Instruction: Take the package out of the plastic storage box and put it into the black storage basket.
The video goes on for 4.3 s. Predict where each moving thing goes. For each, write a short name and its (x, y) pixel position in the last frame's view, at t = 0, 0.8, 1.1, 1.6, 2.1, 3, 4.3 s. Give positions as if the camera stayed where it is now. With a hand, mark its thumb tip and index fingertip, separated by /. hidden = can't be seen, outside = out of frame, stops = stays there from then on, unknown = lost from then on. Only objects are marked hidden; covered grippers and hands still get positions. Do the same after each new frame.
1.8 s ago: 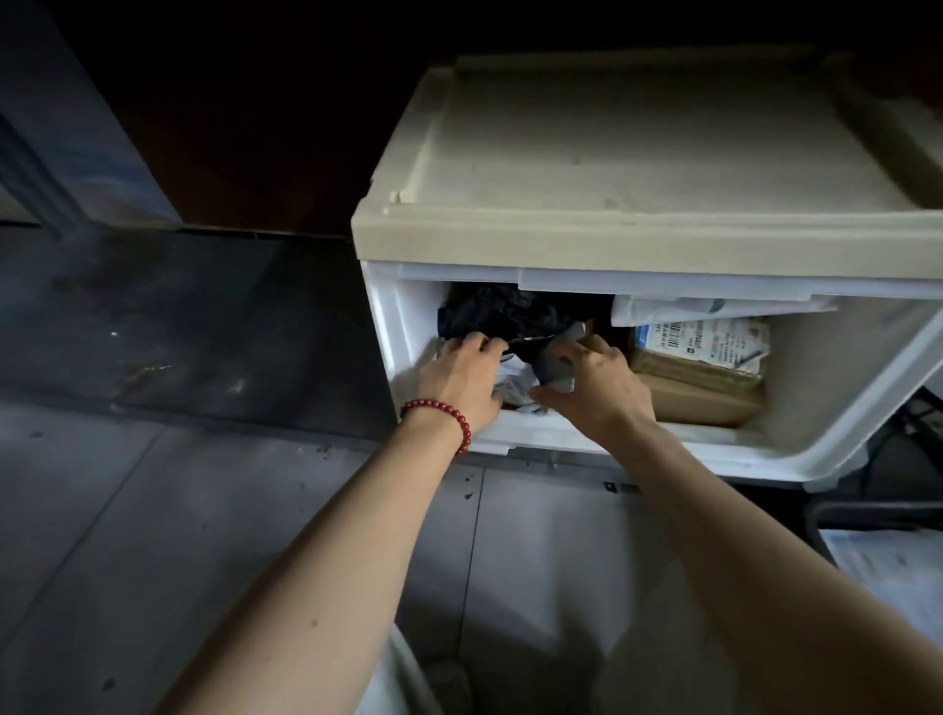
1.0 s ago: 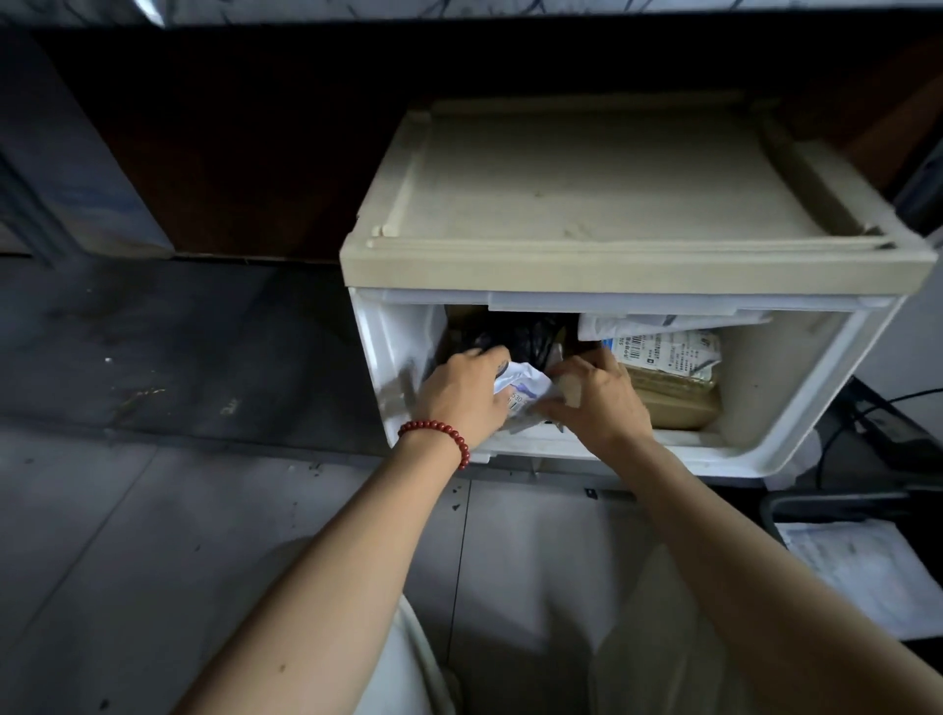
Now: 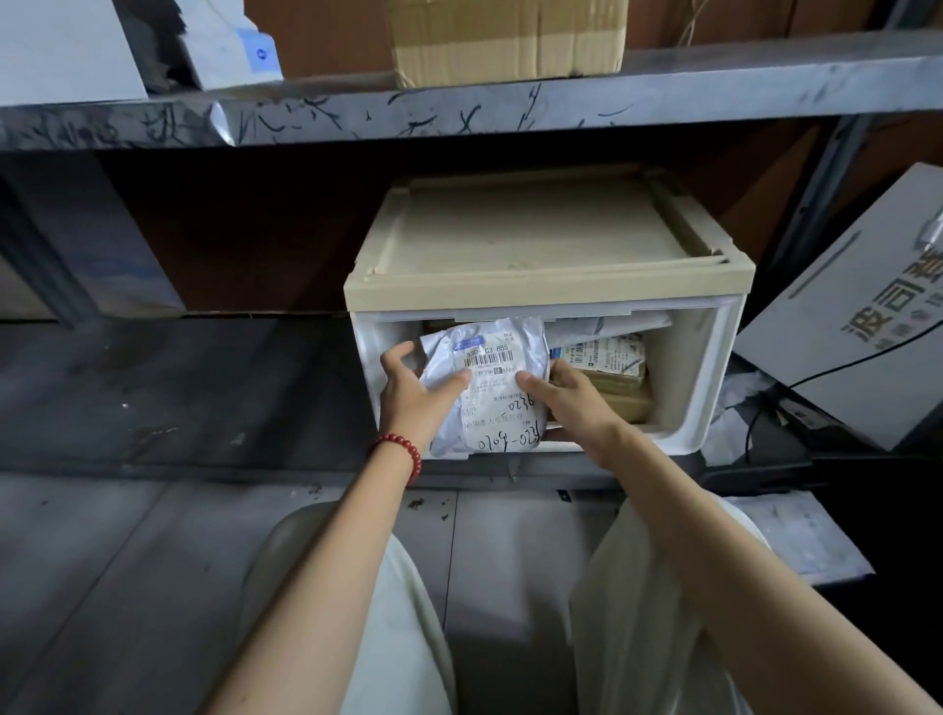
white plastic mailer with handwritten label: (485, 386) (480, 401) (490, 415) (479, 394) (482, 384) (780, 441) (768, 508)
left hand: (466, 366)/(415, 343) (499, 417)/(472, 381) (509, 463)/(486, 393) (478, 390)/(462, 381) (458, 359)/(443, 359) (752, 429)/(714, 408) (751, 530)/(755, 482)
right hand: (518, 375)/(523, 376) (506, 385)/(532, 376) (510, 380)/(526, 382) (511, 409)/(525, 377) (514, 375)/(509, 393) (809, 444)/(828, 442) (745, 545)/(766, 498)

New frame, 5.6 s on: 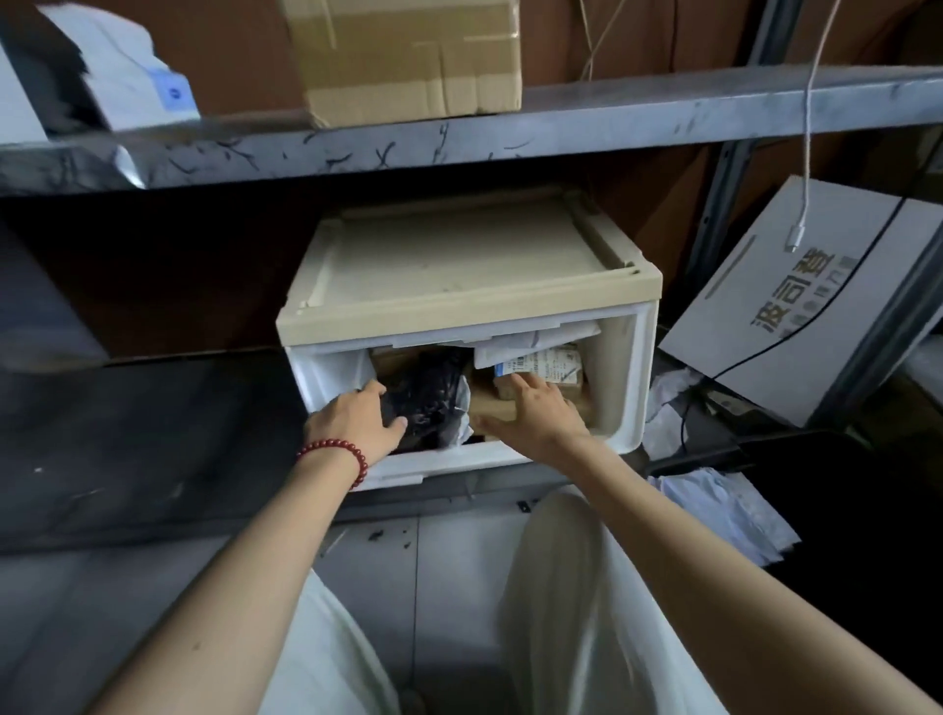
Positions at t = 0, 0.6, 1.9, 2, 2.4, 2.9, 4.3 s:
black plastic-wrapped package: (424, 398) (424, 398) (444, 383) (445, 385) (449, 434) (460, 427) (454, 410)
left hand: (404, 408)/(382, 380) (420, 432)/(398, 381) (407, 418)/(412, 369) (411, 420)/(413, 370) (418, 439)/(424, 394) (425, 419)/(397, 378) (446, 414)/(435, 376)
right hand: (473, 412)/(493, 373) (446, 417)/(450, 370) (479, 429)/(494, 375) (479, 434)/(497, 372) (475, 443)/(503, 382) (471, 409)/(500, 391) (510, 395)/(496, 388)

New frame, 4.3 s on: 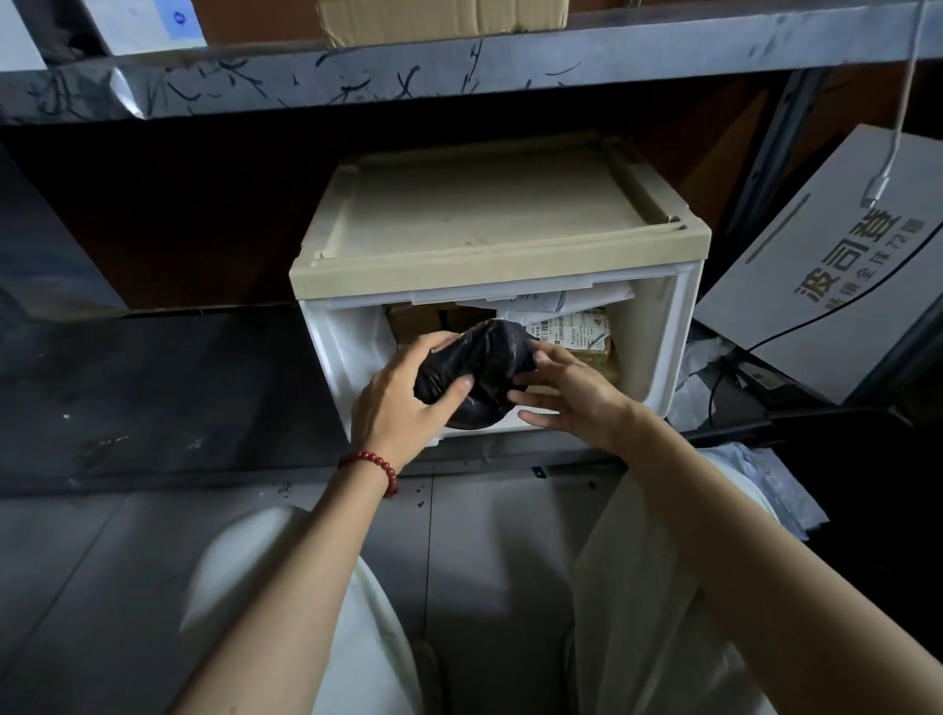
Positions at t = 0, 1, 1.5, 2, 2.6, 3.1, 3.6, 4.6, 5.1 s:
black plastic-wrapped package: (476, 373) (583, 380) (909, 428) (909, 626) (816, 651) (821, 648) (825, 645) hidden hidden
small crumpled gray-white mailer: (470, 383) (470, 383) (470, 383) (470, 383) (470, 383) (470, 383) (470, 383) (470, 383) (455, 365)
left hand: (468, 377)/(456, 336) (568, 365)/(528, 331) (928, 391)/(857, 344) (905, 609)/(877, 538) (783, 611)/(803, 591) (801, 648)/(786, 600) (792, 511)/(775, 498) (451, 378)/(432, 357) (471, 391)/(436, 365)
right hand: (534, 360)/(520, 352) (581, 372)/(591, 331) (932, 423)/outside (933, 638)/outside (814, 659)/(862, 664) (814, 660)/(866, 673) (815, 547)/(836, 535) (496, 381)/(521, 347) (482, 374)/(462, 331)

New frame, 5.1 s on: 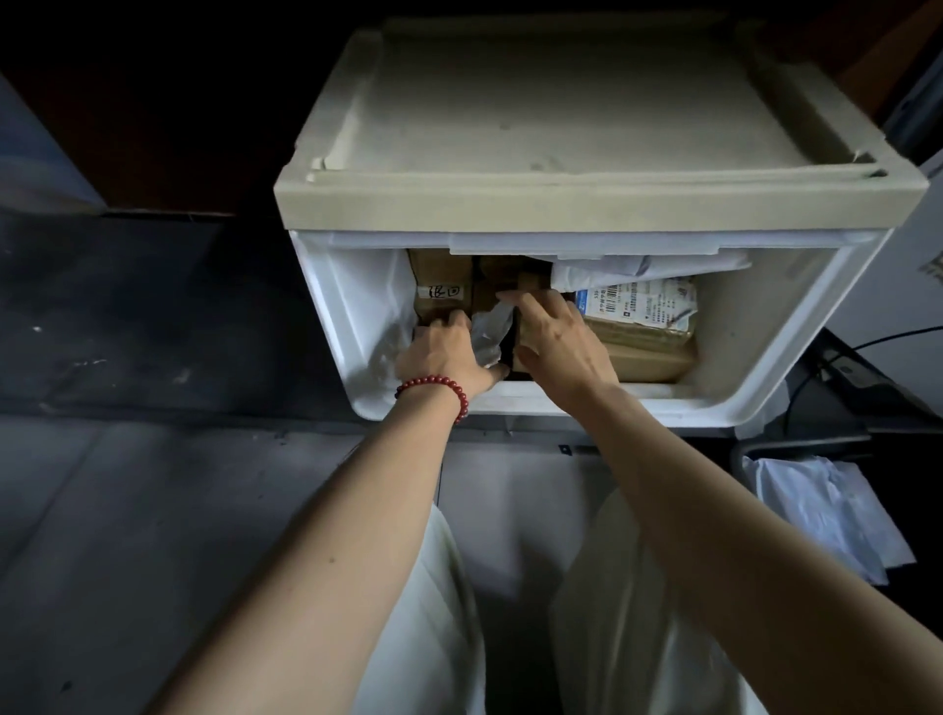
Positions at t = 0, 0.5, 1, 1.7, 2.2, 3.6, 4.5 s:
small crumpled gray-white mailer: (491, 330) (495, 332) (479, 315) (495, 348) (497, 349) (653, 371) outside
left hand: (509, 367)/(466, 326) (505, 358)/(472, 321) (456, 316)/(455, 320) (455, 356)/(411, 322) (509, 429)/(501, 335) (628, 380)/(605, 381) outside
right hand: (525, 347)/(505, 288) (517, 308)/(510, 303) (514, 300)/(547, 268) (511, 342)/(533, 358) (528, 328)/(516, 342) (697, 359)/(724, 386) outside

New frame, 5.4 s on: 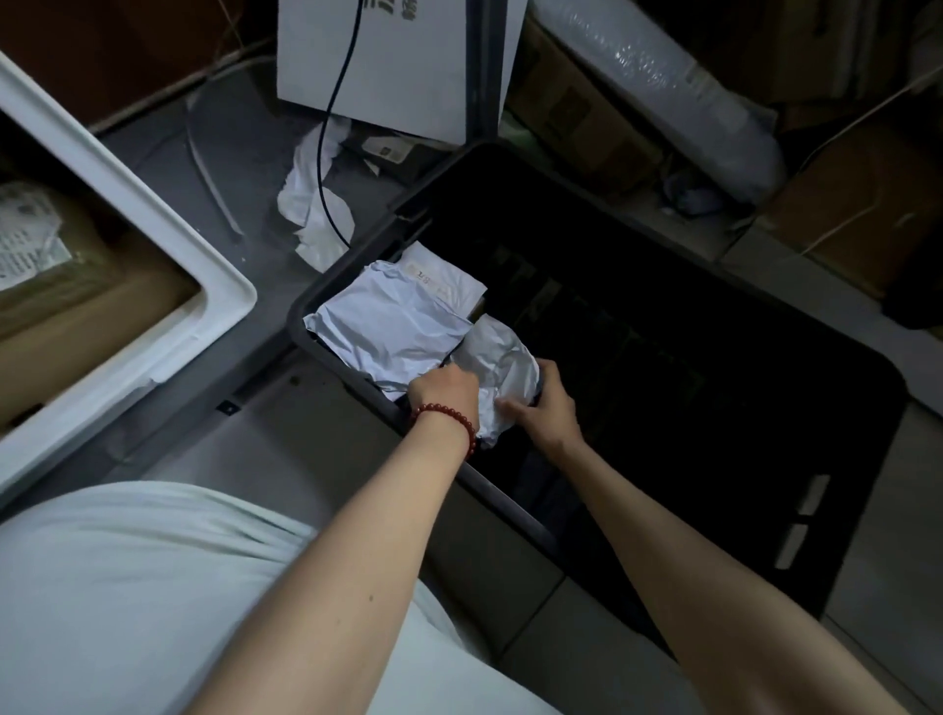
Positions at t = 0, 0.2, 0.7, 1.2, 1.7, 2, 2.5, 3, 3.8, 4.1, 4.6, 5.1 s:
small crumpled gray-white mailer: (497, 372) (489, 378) (490, 399) (469, 412) stops
left hand: (460, 401)/(456, 376) (467, 405)/(450, 374) (478, 397)/(451, 374) (315, 341)/(306, 333) outside outside outside outside outside outside outside outside
right hand: (500, 399)/(524, 364) (478, 410)/(513, 365) (483, 410)/(506, 370) (387, 353)/(409, 312) outside outside outside outside outside outside outside outside

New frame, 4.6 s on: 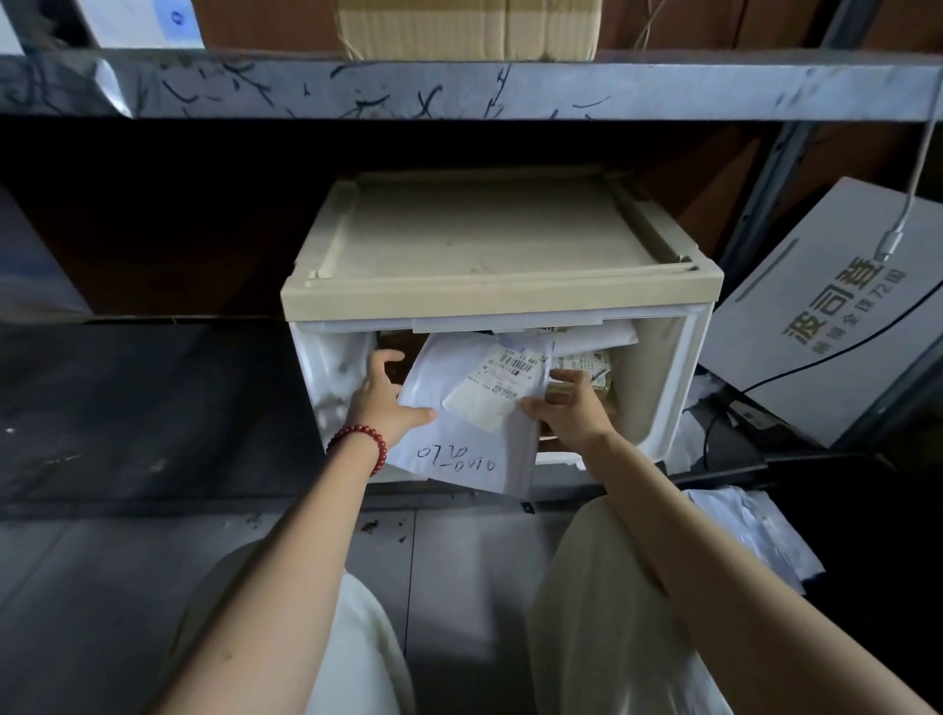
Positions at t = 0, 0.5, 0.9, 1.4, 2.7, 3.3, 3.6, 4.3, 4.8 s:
flat white padded envelope: (474, 410) (464, 420) (461, 418) (461, 406) (570, 386) (934, 517) outside (776, 536) (774, 530)
left hand: (434, 409)/(401, 359) (420, 420)/(405, 382) (412, 417)/(406, 396) (424, 388)/(426, 390) (523, 401)/(513, 386) (876, 478)/(838, 377) (895, 554)/(873, 469) (778, 551)/(762, 508) (767, 567)/(756, 511)
right hand: (520, 403)/(546, 379) (511, 408)/(529, 385) (540, 420)/(512, 383) (529, 410)/(517, 381) (638, 380)/(654, 388) outside outside (796, 567)/(850, 581) (771, 561)/(867, 573)

